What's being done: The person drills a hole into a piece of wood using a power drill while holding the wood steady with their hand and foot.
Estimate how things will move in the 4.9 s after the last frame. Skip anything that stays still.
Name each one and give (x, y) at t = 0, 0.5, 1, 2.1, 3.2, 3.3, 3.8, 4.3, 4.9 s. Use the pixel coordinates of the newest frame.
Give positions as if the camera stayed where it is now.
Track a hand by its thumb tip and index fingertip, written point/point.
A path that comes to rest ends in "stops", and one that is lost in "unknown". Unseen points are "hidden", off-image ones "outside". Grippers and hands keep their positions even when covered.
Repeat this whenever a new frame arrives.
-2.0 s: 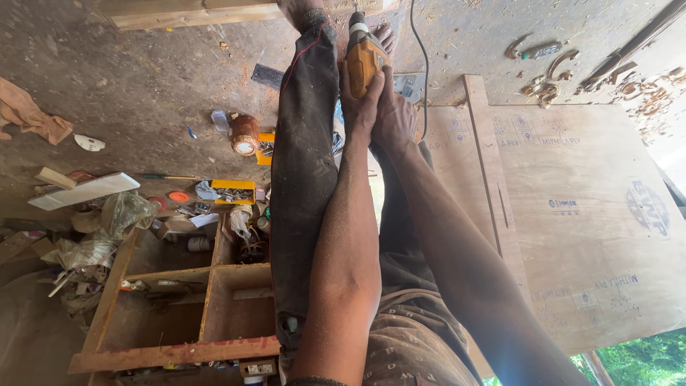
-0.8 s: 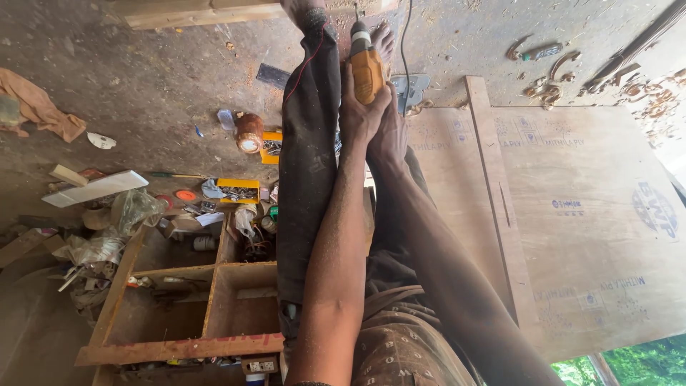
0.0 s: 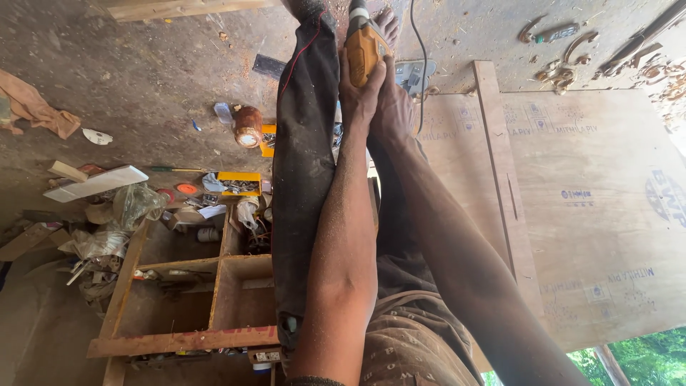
orange corded power drill: (363, 47) (360, 47) (359, 59) (507, 87) (464, 57) (464, 53) (464, 51) (463, 48) (453, 42)
long wooden plank with angled ends: (230, 5) (230, 5) (230, 5) (230, 5) outside outside outside outside outside
left hand: (382, 65)/(342, 47) (371, 62)/(340, 48) (372, 78)/(341, 61) (434, 187)/(428, 126) outside (295, 5)/outside (280, 13)/outside (287, 7)/outside (263, 23)/outside
right hand: (369, 89)/(394, 52) (368, 99)/(388, 44) (370, 109)/(387, 57) (484, 105)/(518, 88) (443, 71)/(475, 63) (445, 68)/(477, 61) (442, 65)/(476, 57) (441, 61)/(477, 56) (431, 53)/(469, 46)

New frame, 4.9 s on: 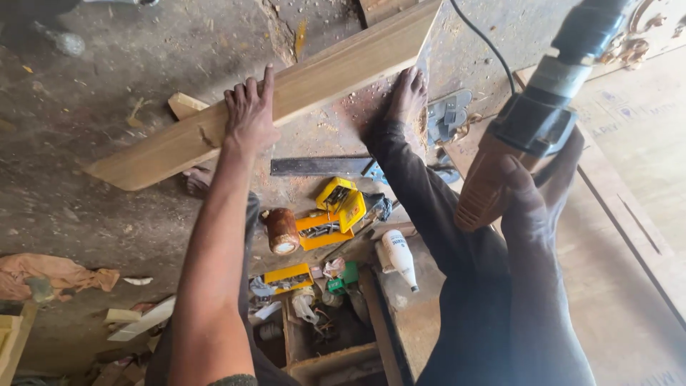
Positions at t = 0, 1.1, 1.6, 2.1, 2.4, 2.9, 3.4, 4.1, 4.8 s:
orange corded power drill: (533, 127) (512, 126) (510, 118) (511, 120) (499, 134) (445, 314) (445, 282) (356, 214) (356, 198)
long wooden plank with angled ends: (273, 99) (276, 103) (293, 88) (297, 91) (250, 194) (250, 194) (250, 194) hidden hidden
left hand: (266, 132)/(265, 68) (263, 119)/(257, 86) (291, 101)/(282, 68) (286, 97)/(275, 51) (344, 172)/(315, 146) (409, 290)/(431, 254) (407, 231)/(425, 215) (400, 233)/(337, 202) (392, 221)/(338, 191)
right hand: (506, 164)/(557, 115) (486, 165)/(531, 111) (485, 161)/(535, 106) (485, 165)/(535, 106) (470, 175)/(541, 112) (466, 378)/(470, 266) outside/(502, 307) (382, 265)/(398, 209) (382, 237)/(395, 189)

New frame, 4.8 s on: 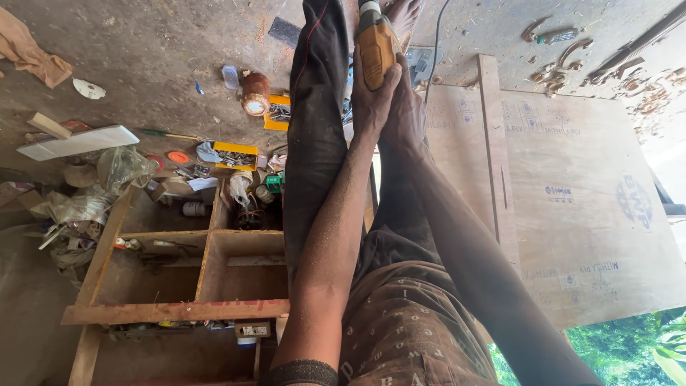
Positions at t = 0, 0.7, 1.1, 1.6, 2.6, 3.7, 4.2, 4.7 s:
left hand: (398, 68)/(357, 45) (397, 67)/(358, 41) (391, 66)/(354, 43) (392, 65)/(354, 39) (390, 63)/(352, 38) (388, 59)/(354, 38) (387, 58)/(352, 39) (401, 68)/(363, 26)
right hand: (383, 82)/(405, 52) (377, 88)/(405, 51) (379, 84)/(399, 49) (380, 86)/(402, 49) (381, 84)/(403, 45) (382, 83)/(399, 43) (382, 79)/(400, 41) (365, 86)/(398, 65)

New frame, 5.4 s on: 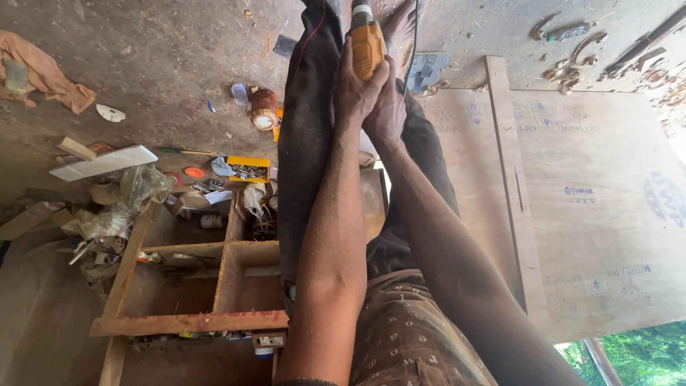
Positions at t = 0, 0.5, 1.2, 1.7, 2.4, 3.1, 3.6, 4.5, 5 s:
right hand: (361, 90)/(395, 56) (365, 89)/(395, 53) (366, 88)/(394, 51) (364, 87)/(390, 52) (353, 86)/(387, 67) (353, 89)/(389, 55) (353, 87)/(391, 53) (366, 86)/(389, 43) (351, 89)/(388, 60)

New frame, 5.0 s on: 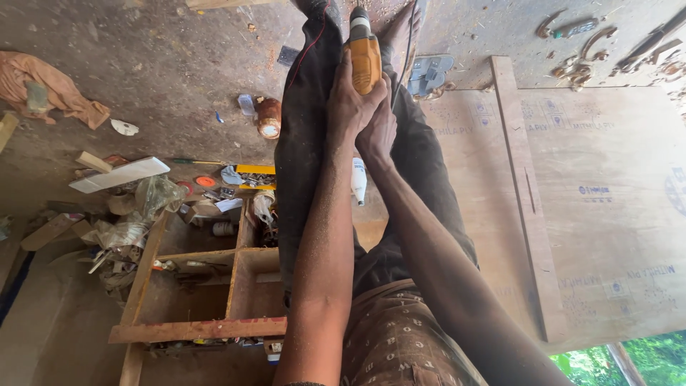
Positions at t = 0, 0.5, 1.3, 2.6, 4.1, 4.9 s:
orange corded power drill: (363, 57) (362, 55) (360, 53) (362, 49) (355, 45) (356, 45)
left hand: (384, 80)/(345, 45) (382, 74)/(345, 44) (377, 74)/(340, 48) (380, 68)/(343, 45) (372, 64)/(339, 43) (372, 62)/(338, 44)
right hand: (351, 102)/(387, 72) (352, 99)/(387, 69) (360, 97)/(388, 61) (369, 93)/(391, 51) (359, 88)/(386, 50) (362, 89)/(387, 46)

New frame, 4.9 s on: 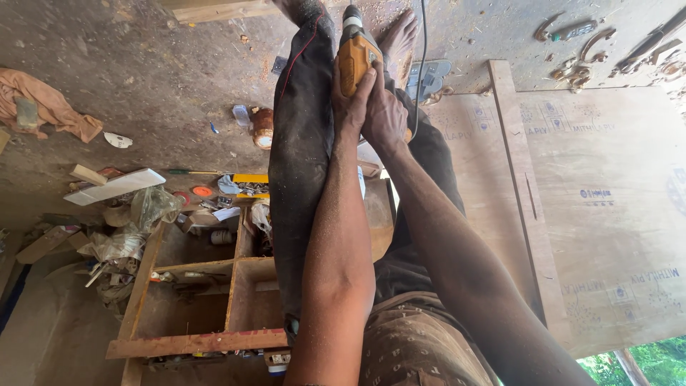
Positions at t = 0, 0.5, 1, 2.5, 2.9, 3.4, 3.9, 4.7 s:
orange corded power drill: (357, 57) (356, 58) (362, 58) (357, 53) (356, 57) (360, 77) (392, 131) (344, 199)
left hand: (373, 74)/(339, 56) (373, 72)/(340, 54) (384, 83)/(344, 53) (370, 66)/(339, 52) (368, 67)/(342, 53) (372, 93)/(342, 78) (417, 164)/(373, 125) (306, 118)/(354, 94)
right hand: (364, 100)/(388, 57) (362, 97)/(386, 58) (356, 105)/(390, 71) (363, 89)/(384, 50) (364, 91)/(379, 55) (365, 121)/(384, 77) (393, 180)/(429, 136) (363, 297)/(385, 235)

